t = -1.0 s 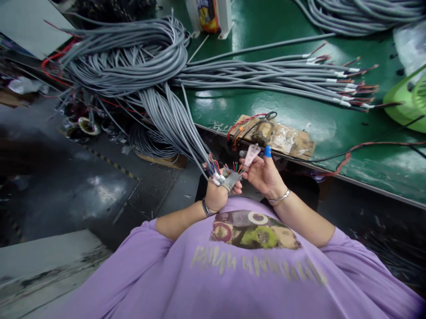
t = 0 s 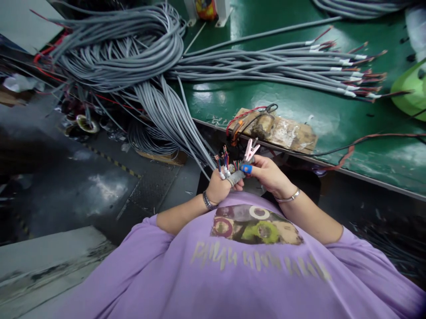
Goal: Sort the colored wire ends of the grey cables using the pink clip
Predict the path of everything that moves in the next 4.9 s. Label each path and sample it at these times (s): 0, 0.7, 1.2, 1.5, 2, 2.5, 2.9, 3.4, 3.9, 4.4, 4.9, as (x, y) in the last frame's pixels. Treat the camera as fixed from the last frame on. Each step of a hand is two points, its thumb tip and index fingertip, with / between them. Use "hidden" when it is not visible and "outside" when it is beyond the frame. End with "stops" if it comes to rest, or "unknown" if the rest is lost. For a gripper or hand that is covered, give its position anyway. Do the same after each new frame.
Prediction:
left hand: (246, 173)/(240, 180) (236, 167)/(234, 173) (244, 165)/(241, 172) (244, 168)/(241, 173) (240, 166)/(239, 172) (241, 165)/(240, 174) (239, 168)/(239, 174) (236, 170)/(235, 178) (238, 169)/(240, 175) (239, 172)/(241, 170) (243, 170)/(244, 169)
right hand: (242, 170)/(244, 167) (255, 150)/(250, 159) (263, 136)/(246, 151) (263, 134)/(248, 148) (261, 137)/(248, 150) (262, 135)/(248, 146) (265, 136)/(247, 147) (249, 166)/(246, 166) (242, 164)/(249, 169) (258, 143)/(251, 153) (263, 133)/(247, 147)

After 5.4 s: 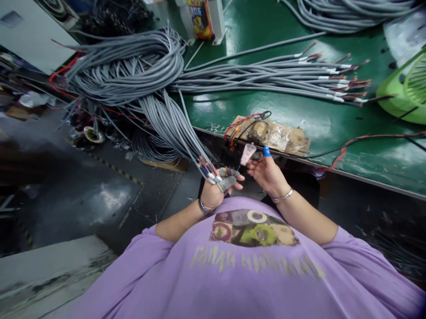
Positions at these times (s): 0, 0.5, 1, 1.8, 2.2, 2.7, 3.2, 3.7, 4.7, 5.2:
bundle of grey cables with colored wire ends: (171, 128) (171, 138) (170, 141) (172, 137) (172, 134) (171, 136) (169, 133) (169, 130) (168, 128) (171, 127)
left hand: (236, 178)/(238, 176) (236, 181)/(237, 177) (241, 194)/(237, 184) (234, 176)/(233, 180) (240, 181)/(235, 183) (241, 184)/(236, 188) (237, 175)/(235, 185) (235, 173)/(233, 182) (232, 175)/(229, 182) (240, 184)/(234, 191)
right hand: (266, 145)/(253, 158) (253, 176)/(251, 174) (231, 185)/(233, 182) (238, 178)/(239, 176) (235, 179)/(241, 177) (238, 180)/(242, 180) (234, 176)/(237, 174) (234, 171)/(238, 173) (253, 162)/(251, 169) (234, 173)/(238, 172)

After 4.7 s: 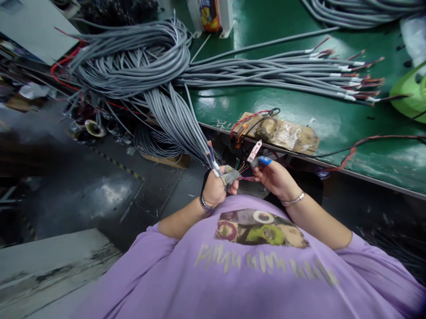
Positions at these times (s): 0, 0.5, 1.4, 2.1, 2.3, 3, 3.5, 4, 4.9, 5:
left hand: (239, 172)/(235, 179) (247, 181)/(240, 188) (245, 170)/(241, 174) (248, 177)/(241, 182) (246, 175)/(240, 182) (247, 170)/(242, 176) (244, 174)/(238, 181) (247, 168)/(240, 174) stops
right hand: (260, 160)/(257, 166) (241, 170)/(244, 169) (267, 134)/(250, 150) (272, 137)/(249, 152) (262, 142)/(251, 154) (265, 134)/(252, 148) (268, 137)/(250, 151) (262, 138)/(252, 150) (264, 143)/(253, 153) (265, 141)/(251, 152)

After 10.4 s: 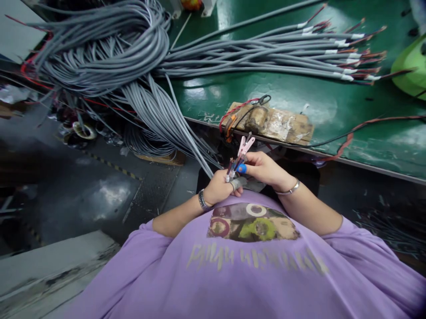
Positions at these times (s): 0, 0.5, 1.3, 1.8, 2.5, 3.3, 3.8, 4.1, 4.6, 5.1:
left hand: (250, 182)/(240, 186) (241, 173)/(239, 180) (228, 165)/(229, 171) (236, 167)/(237, 177) (233, 169)/(235, 178) (229, 166)/(230, 176) (226, 163)/(226, 171) (228, 166)/(228, 173) (237, 164)/(235, 173) (239, 166)/(236, 174)
right hand: (238, 168)/(237, 168) (239, 166)/(240, 168) (243, 164)/(241, 162) (252, 146)/(238, 157) (233, 166)/(240, 169) (231, 165)/(236, 167) (244, 159)/(246, 161) (256, 139)/(248, 153) (251, 132)/(242, 144) (258, 131)/(244, 145)

